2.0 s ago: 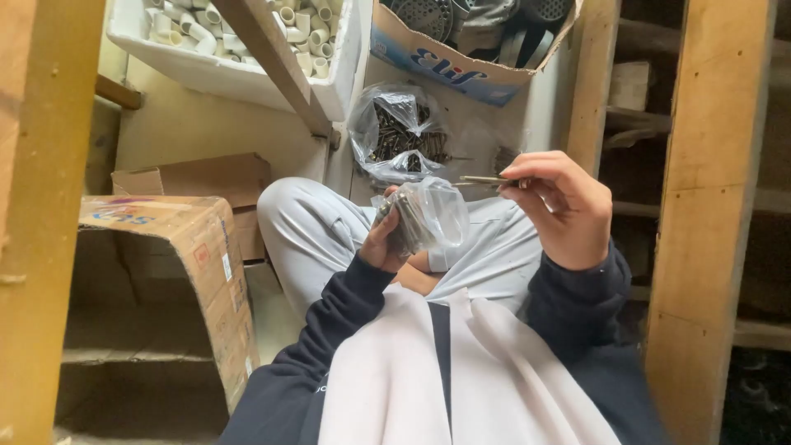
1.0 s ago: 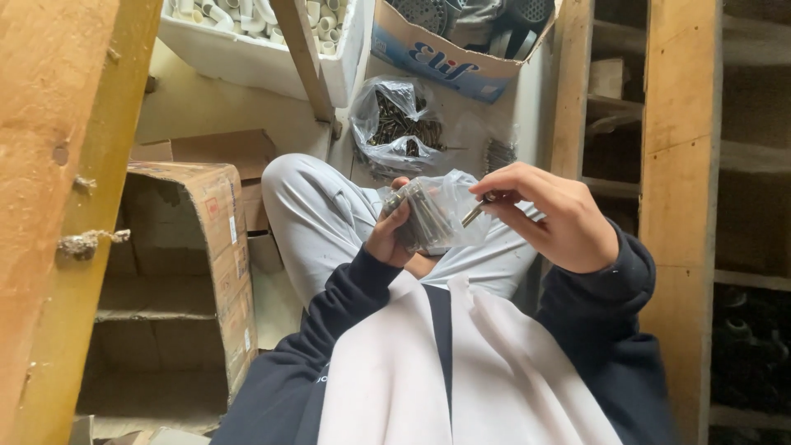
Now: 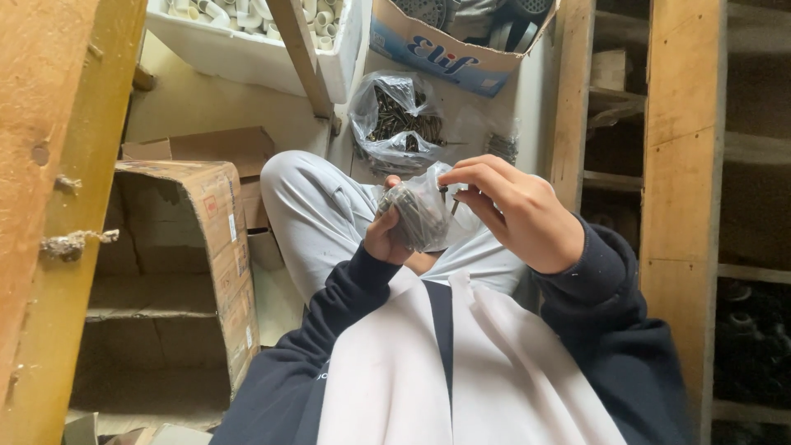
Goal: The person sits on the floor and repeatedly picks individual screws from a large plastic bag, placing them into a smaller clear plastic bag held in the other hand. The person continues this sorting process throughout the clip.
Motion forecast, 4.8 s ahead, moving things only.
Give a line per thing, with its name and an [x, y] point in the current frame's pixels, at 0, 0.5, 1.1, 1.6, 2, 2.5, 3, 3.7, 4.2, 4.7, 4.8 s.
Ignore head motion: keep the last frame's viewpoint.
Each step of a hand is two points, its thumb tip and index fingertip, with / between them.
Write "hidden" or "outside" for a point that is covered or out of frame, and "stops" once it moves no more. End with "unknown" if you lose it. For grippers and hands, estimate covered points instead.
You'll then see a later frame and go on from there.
small clear plastic bag: [423, 210] [435, 216] [427, 202] [434, 157] [448, 158] [502, 134] [506, 143] [491, 155] [501, 124] [500, 128] [499, 131]
left hand: [393, 205]/[392, 185] [400, 205]/[397, 186] [395, 201]/[395, 168] [405, 178]/[394, 149] [445, 152]/[440, 144] [493, 122]/[494, 119] [497, 133]/[501, 128] [487, 134]/[484, 131] [493, 107]/[489, 98] [455, 118]/[458, 116] [456, 107]/[461, 107]
right hand: [460, 187]/[441, 176] [452, 184]/[428, 165] [465, 154]/[445, 125] [456, 162]/[455, 152] [469, 148]/[465, 146] [521, 122]/[521, 117] [527, 132]/[522, 124] [508, 133]/[508, 135] [519, 99]/[518, 98] [515, 105]/[521, 96] [517, 105]/[525, 95]

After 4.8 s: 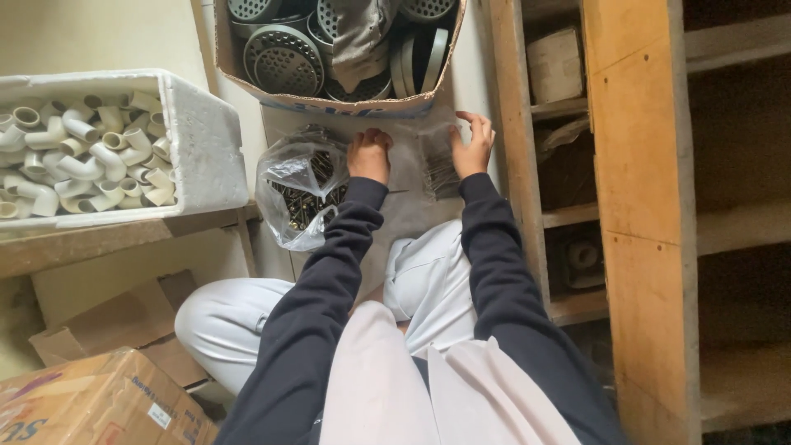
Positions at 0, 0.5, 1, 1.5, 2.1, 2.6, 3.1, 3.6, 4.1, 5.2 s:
small clear plastic bag: hidden [387, 212] [374, 340] [379, 374] [348, 347] [356, 313] [364, 350] [356, 350] [362, 344] [337, 346]
left hand: [381, 146]/[386, 146] [358, 240]/[361, 245] [345, 379]/[335, 352] [346, 381]/[356, 377] [336, 376]/[347, 370] [321, 329]/[324, 321] [367, 379]/[341, 350] [347, 360]/[308, 349] [365, 363]/[360, 360] [316, 356]/[329, 363]
right hand: [451, 128]/[458, 113] [417, 233]/[415, 222] [357, 386]/[360, 368] [390, 394]/[388, 395] [387, 376]/[386, 372] [371, 351]/[378, 323] [388, 366]/[375, 339] [363, 365]/[372, 366] [370, 366]/[384, 340] [346, 349]/[332, 313]

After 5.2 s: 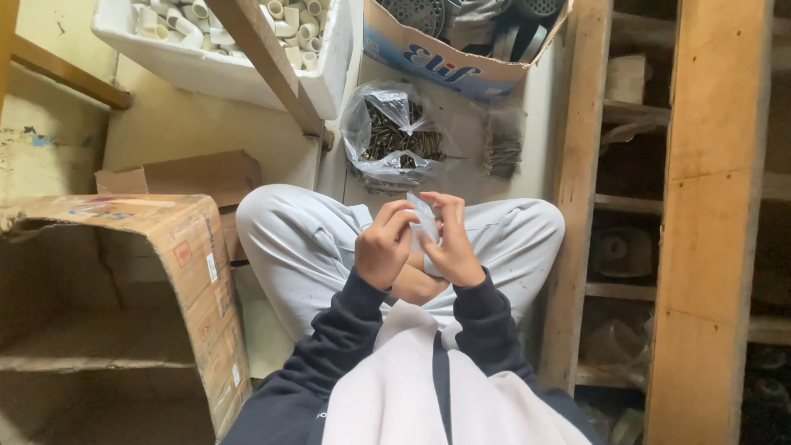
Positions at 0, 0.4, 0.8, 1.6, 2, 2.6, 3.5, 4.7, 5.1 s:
small clear plastic bag: [421, 220] [394, 190] [400, 192] [415, 201] [420, 233] [402, 225] [404, 217] [404, 206] [408, 194]
bunch of metal screws: hidden hidden hidden [445, 192] [443, 229] [423, 214] hidden hidden hidden
left hand: [404, 221]/[416, 226] [382, 206]/[391, 183] [387, 201]/[390, 188] [394, 208]/[408, 193] [417, 222]/[434, 196] [388, 213]/[401, 198] [398, 205]/[406, 183] [403, 202]/[404, 190] [399, 190]/[406, 178]
right hand: [420, 234]/[424, 192] [416, 144]/[402, 137] [382, 124]/[376, 117] [464, 185]/[455, 179] [444, 226]/[441, 227] [425, 208]/[417, 207] [425, 208]/[410, 194] [393, 154]/[388, 127] [389, 155]/[386, 147]

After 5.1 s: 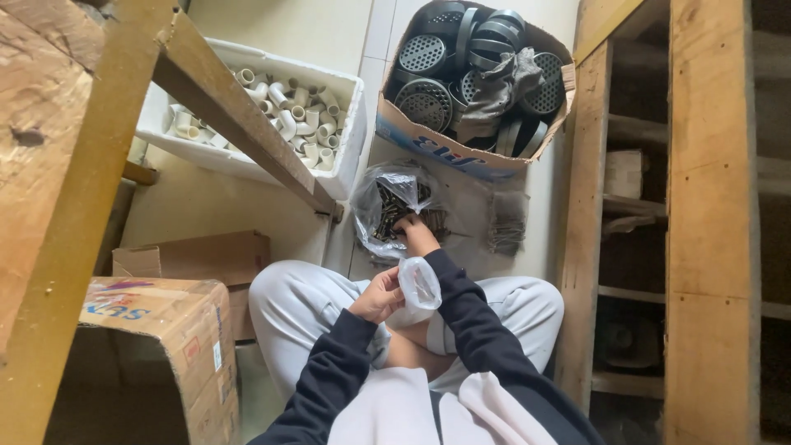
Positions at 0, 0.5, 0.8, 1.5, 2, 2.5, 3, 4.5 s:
small clear plastic bag: [418, 289] [405, 269] [391, 266] [389, 258] [392, 261] [398, 259] [411, 280] [425, 372]
bunch of metal screws: hidden hidden [426, 218] [429, 226] [442, 232] [461, 241] [490, 255] [443, 402]
left hand: [409, 287]/[416, 271] [397, 277]/[404, 264] [388, 280]/[394, 262] [388, 272]/[395, 260] [390, 272]/[394, 262] [393, 271]/[397, 257] [391, 286]/[386, 258] [420, 355]/[429, 337]
right hand: [399, 235]/[396, 226] [416, 221]/[415, 215] [429, 211]/[431, 205] [423, 226]/[426, 219] [420, 230]/[420, 222] [419, 226]/[416, 217] [493, 252]/[490, 248] [446, 396]/[438, 402]

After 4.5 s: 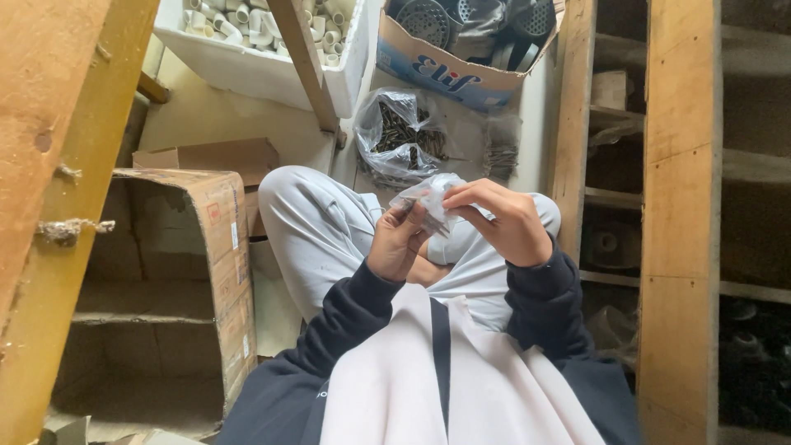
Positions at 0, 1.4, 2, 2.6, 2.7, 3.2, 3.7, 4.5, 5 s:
small clear plastic bag: [428, 204] [385, 206] [413, 184] [407, 185] [408, 185] [410, 184] [409, 182] [402, 162] [424, 193]
bunch of metal screws: hidden hidden hidden hidden hidden hidden hidden [438, 153] [481, 169]
left hand: [423, 202]/[431, 192] [385, 192]/[391, 179] [396, 173]/[400, 173] [390, 174]/[401, 174] [391, 173]/[401, 173] [393, 175]/[402, 174] [391, 175]/[400, 173] [387, 162]/[391, 152] [398, 193]/[399, 177]
right hand: [447, 205]/[441, 205] [463, 128]/[460, 117] [421, 153]/[424, 145] [419, 155]/[419, 150] [417, 157]/[418, 148] [413, 161]/[412, 145] [409, 160]/[413, 150] [447, 157]/[445, 148] [498, 180]/[493, 165]

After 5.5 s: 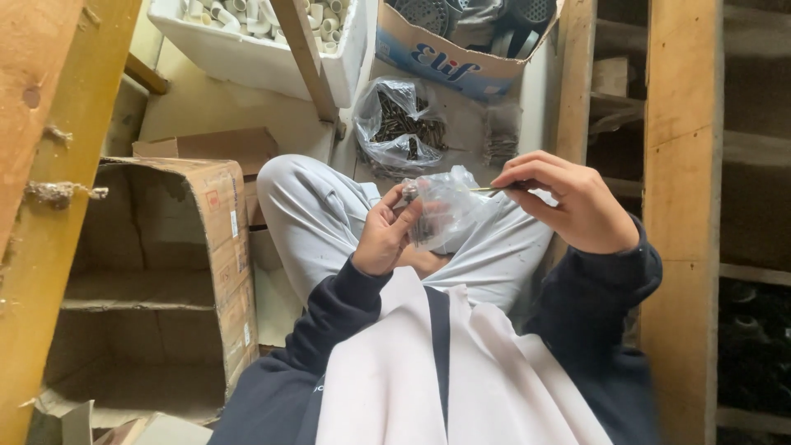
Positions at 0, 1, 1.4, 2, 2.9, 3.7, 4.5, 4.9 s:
small clear plastic bag: [439, 206] [430, 201] [426, 202] [430, 205] [430, 209] [405, 191] [410, 184] [412, 183]
bunch of metal screws: [504, 187] [493, 158] [474, 174] [462, 175] hidden hidden hidden hidden
left hand: [421, 201]/[426, 183] [408, 195]/[411, 172] [400, 196]/[408, 176] [409, 196]/[416, 180] [426, 208]/[431, 190] [409, 197]/[407, 200] [409, 187]/[408, 191] [410, 184]/[410, 185]
right hand: [514, 190]/[500, 183] [508, 162]/[493, 143] [484, 178]/[468, 168] [463, 179]/[448, 176] [465, 194]/[434, 177] [472, 107]/[460, 96] [440, 161]/[435, 151] [435, 155]/[431, 150]

